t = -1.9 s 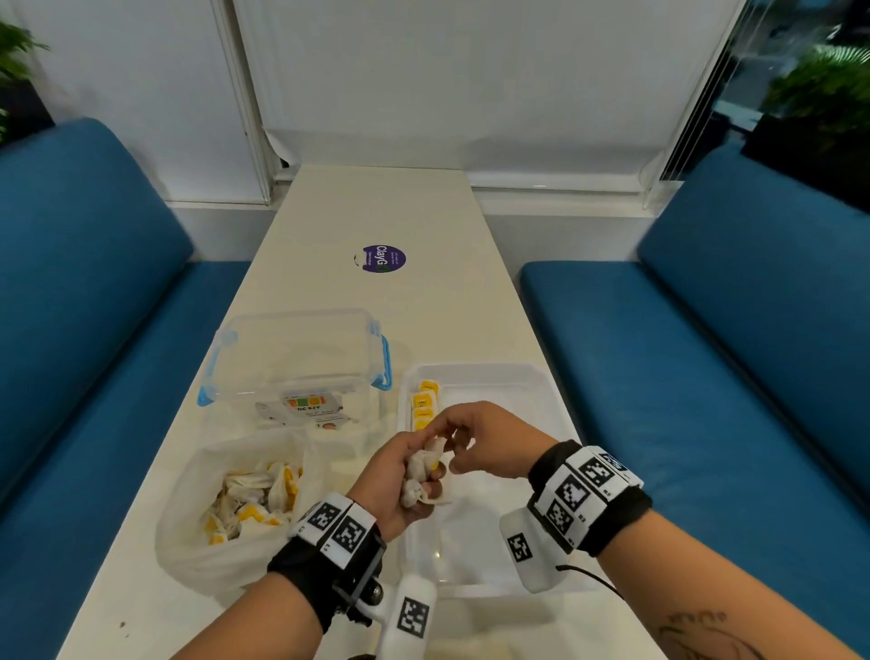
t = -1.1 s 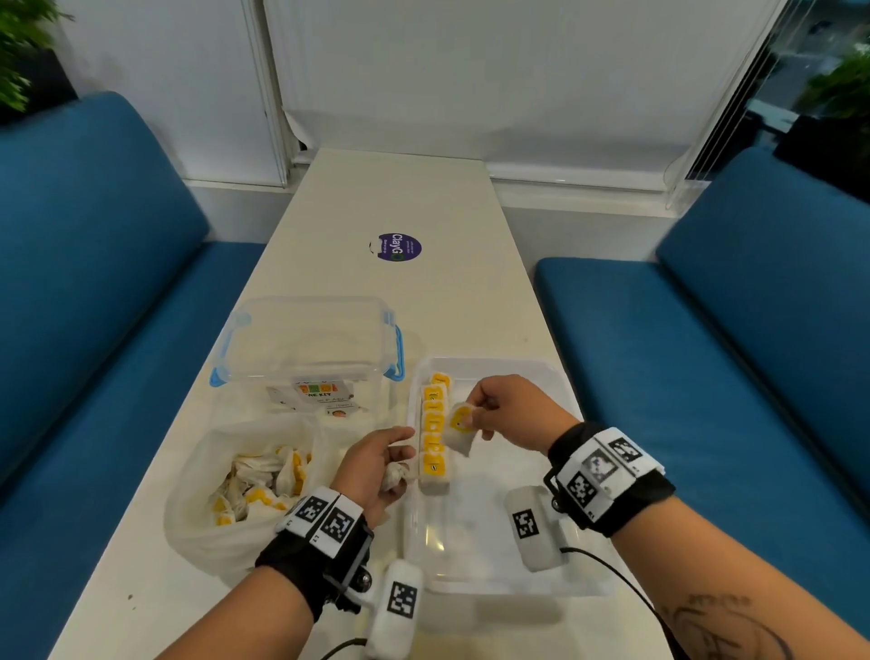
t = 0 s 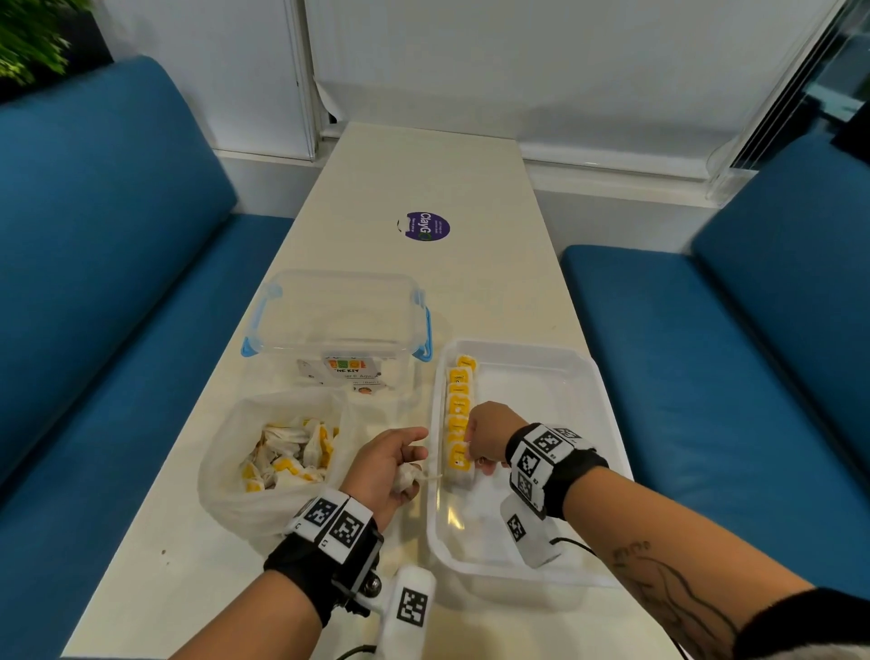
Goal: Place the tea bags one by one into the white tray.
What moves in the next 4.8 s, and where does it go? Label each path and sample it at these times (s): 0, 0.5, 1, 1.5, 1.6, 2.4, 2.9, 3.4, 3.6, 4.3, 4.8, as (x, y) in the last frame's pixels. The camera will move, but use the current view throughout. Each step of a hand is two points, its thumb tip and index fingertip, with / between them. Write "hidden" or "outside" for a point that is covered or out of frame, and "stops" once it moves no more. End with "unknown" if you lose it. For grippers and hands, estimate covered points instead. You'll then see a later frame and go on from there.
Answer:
yellow-tagged tea bag: (409, 478) (414, 477) (448, 439) (486, 429) (508, 446) (462, 505) (460, 490) stops
translucent plastic bag of tea bags: (279, 465) (279, 465) (279, 465) (279, 465) (279, 465) (279, 465) (279, 465) (279, 465) (279, 465) (242, 485) (257, 490)
left hand: (419, 431)/(429, 431) (426, 433)/(437, 431) (463, 392)/(470, 397) (466, 430)/(463, 426) (447, 442)/(447, 423) (438, 483)/(442, 443) (439, 482)/(436, 427) (433, 461)/(432, 420) (320, 411)/(333, 397) (239, 485)/(253, 424) (248, 485)/(254, 421)
right hand: (473, 454)/(474, 458) (460, 463)/(475, 456) (471, 452)/(467, 429) (497, 424)/(494, 418) (511, 429)/(501, 431) (469, 492)/(464, 490) (466, 476)/(481, 478) (454, 419)/(482, 430) (399, 376)/(404, 377) (278, 487)/(264, 438) (287, 445)/(265, 437)

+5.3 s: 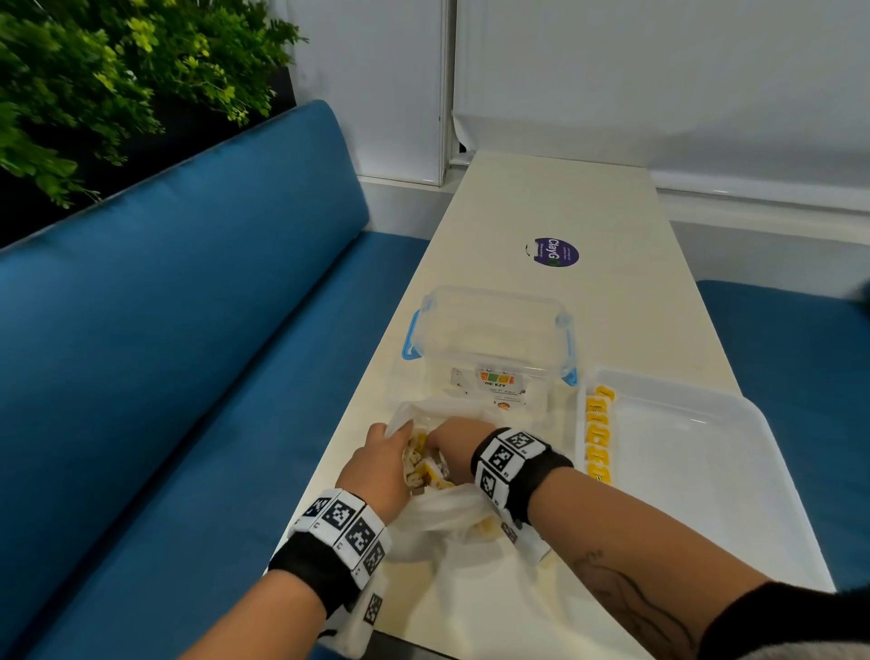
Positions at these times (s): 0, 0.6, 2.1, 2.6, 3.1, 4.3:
yellow-tagged tea bag: hidden hidden hidden (713, 407) (702, 411) (728, 442)
bunch of tea bags: hidden hidden (579, 384) (654, 417) (633, 428) (639, 444)
translucent plastic bag of tea bags: (435, 478) (443, 479) (432, 457) stops
left hand: (410, 475)/(413, 417) (420, 477)/(414, 416) (530, 348)/(602, 352) (643, 383)/(674, 382) (633, 393)/(650, 396) (652, 423)/(675, 426)
right hand: (451, 473)/(445, 461) (462, 440)/(438, 443) (595, 390)/(593, 360) (665, 420)/(668, 351) (664, 417)/(725, 381) (680, 410)/(704, 404)

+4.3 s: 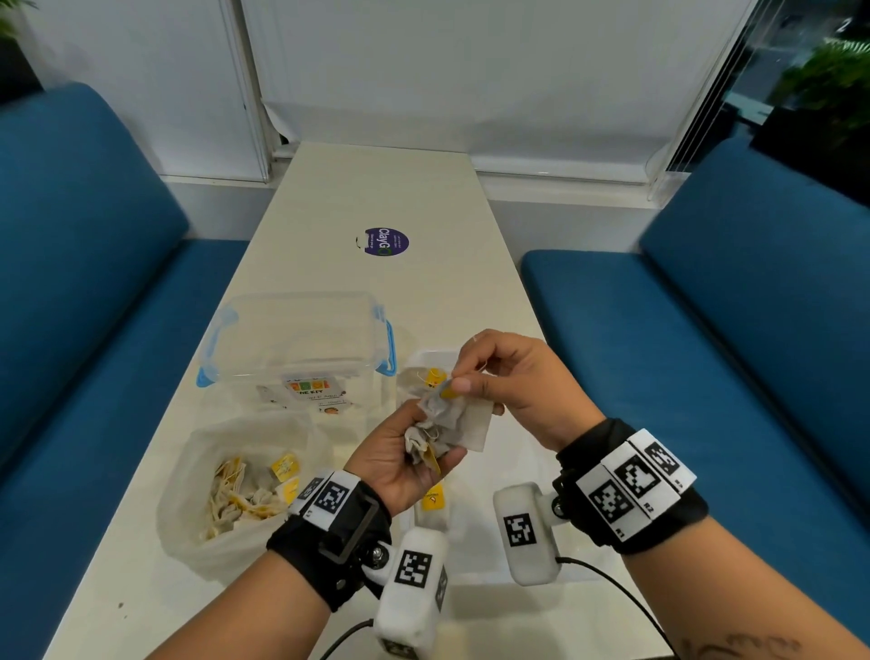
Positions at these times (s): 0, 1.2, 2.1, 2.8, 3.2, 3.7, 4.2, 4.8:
yellow-tagged tea bag: (465, 412) (473, 464) (433, 519) stops
yellow-tagged tea bag: hidden hidden hidden (420, 404) (450, 408) (482, 358) (459, 380) (466, 378)
bunch of tea bags: (428, 425) (364, 427) (349, 441) (378, 429) (406, 415) (390, 418) (395, 431) (400, 421)
left hand: (437, 402)/(457, 399) (363, 414)/(387, 383) (347, 436)/(378, 400) (389, 398)/(398, 398) (420, 391)/(430, 390) (404, 388)/(404, 392) (410, 402)/(410, 407) (416, 394)/(416, 398)
right hand: (447, 385)/(459, 377) (472, 446)/(489, 450) (438, 503)/(437, 503) (454, 382)/(443, 378) (470, 396)/(438, 393) (498, 366)/(498, 356) (465, 371)/(474, 382) (476, 370)/(479, 371)

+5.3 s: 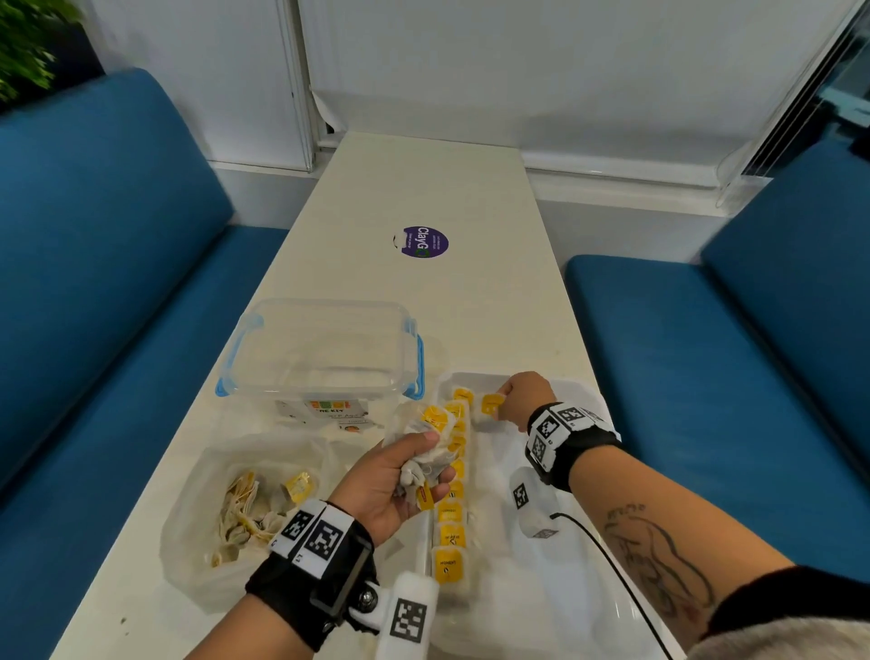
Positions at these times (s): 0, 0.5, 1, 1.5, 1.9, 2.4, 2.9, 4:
yellow-tagged tea bag: (435, 419) (441, 422) (446, 425) (463, 416) (487, 415) (499, 431) (519, 396) (483, 423)
bunch of tea bags: (424, 465) (431, 466) (434, 470) (444, 460) (432, 461) (441, 451) (423, 453) (420, 470)
left hand: (440, 435)/(442, 439) (447, 439)/(450, 444) (452, 437)/(458, 442) (446, 415)/(468, 427) (424, 403)/(451, 418) (440, 408)/(456, 419) (422, 407)/(436, 417) (421, 418)/(433, 430)
right hand: (499, 411)/(499, 405) (491, 415)/(502, 425) (471, 374)/(490, 389) (470, 419)/(486, 425) (497, 388)/(495, 392) (488, 431)/(493, 409) (524, 387)/(526, 386) (498, 378)/(512, 378)

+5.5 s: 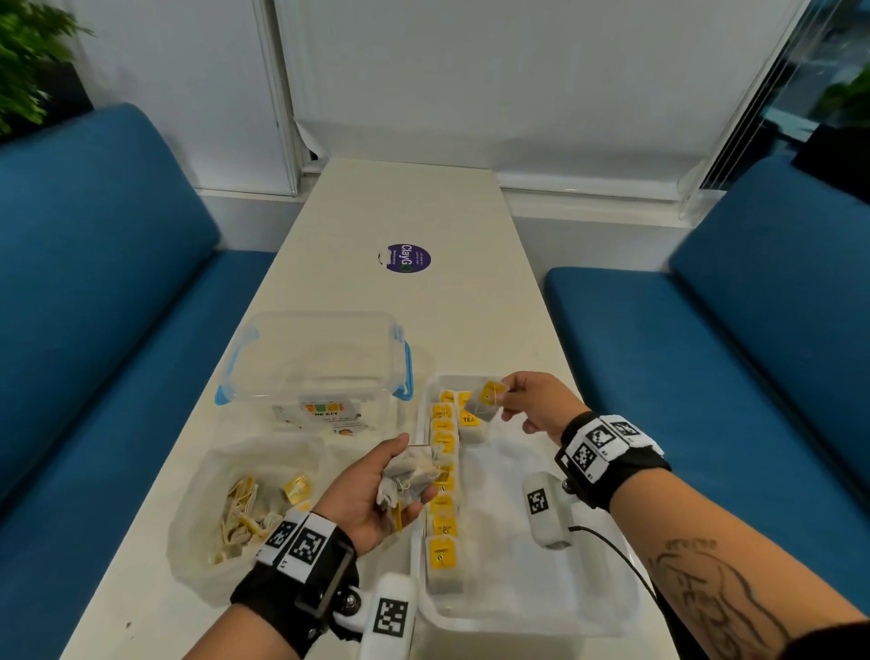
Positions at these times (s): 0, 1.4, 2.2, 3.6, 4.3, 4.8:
yellow-tagged tea bag: (487, 399) (470, 431) stops
yellow-tagged tea bag: hidden hidden (448, 441) (503, 419) (473, 460) (471, 459)
bunch of tea bags: (406, 479) (417, 481) (412, 478) (394, 480) (390, 499) (396, 490)
left hand: (413, 433)/(435, 453) (421, 434)/(443, 454) (419, 460)/(448, 446) (413, 452)/(426, 444) (400, 473)/(420, 465) (405, 465)/(428, 456)
right hand: (494, 396)/(498, 398) (491, 415)/(493, 407) (456, 440)/(470, 443) (506, 401)/(509, 407) (485, 454)/(483, 452) (470, 438)/(479, 429)

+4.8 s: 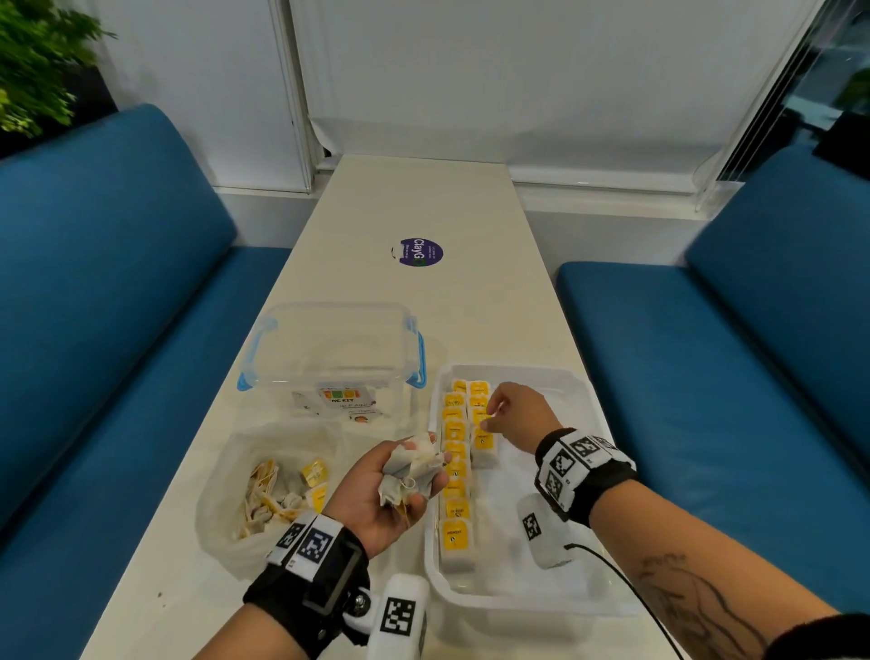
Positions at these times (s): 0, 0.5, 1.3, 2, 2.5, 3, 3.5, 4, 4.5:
yellow-tagged tea bag: hidden (451, 443) (475, 376) (482, 414) (455, 414) (484, 462) stops
bunch of tea bags: (411, 471) (440, 467) (419, 461) (419, 477) (439, 485) (409, 474) (402, 474) (413, 481) (419, 472)
left hand: (419, 447)/(442, 439) (435, 401)/(484, 425) (435, 417)/(465, 422) (435, 433)/(450, 438) (470, 449)/(472, 444) (429, 432)/(434, 433) (420, 434)/(428, 434) (429, 439)/(441, 439) (434, 432)/(448, 435)
right hand: (482, 425)/(491, 415) (464, 435)/(447, 425) (483, 360)/(489, 367) (491, 395)/(493, 400) (471, 398)/(476, 406) (491, 446)/(493, 459) (493, 450)/(503, 462) (499, 456)/(508, 459) (514, 451)/(501, 437)

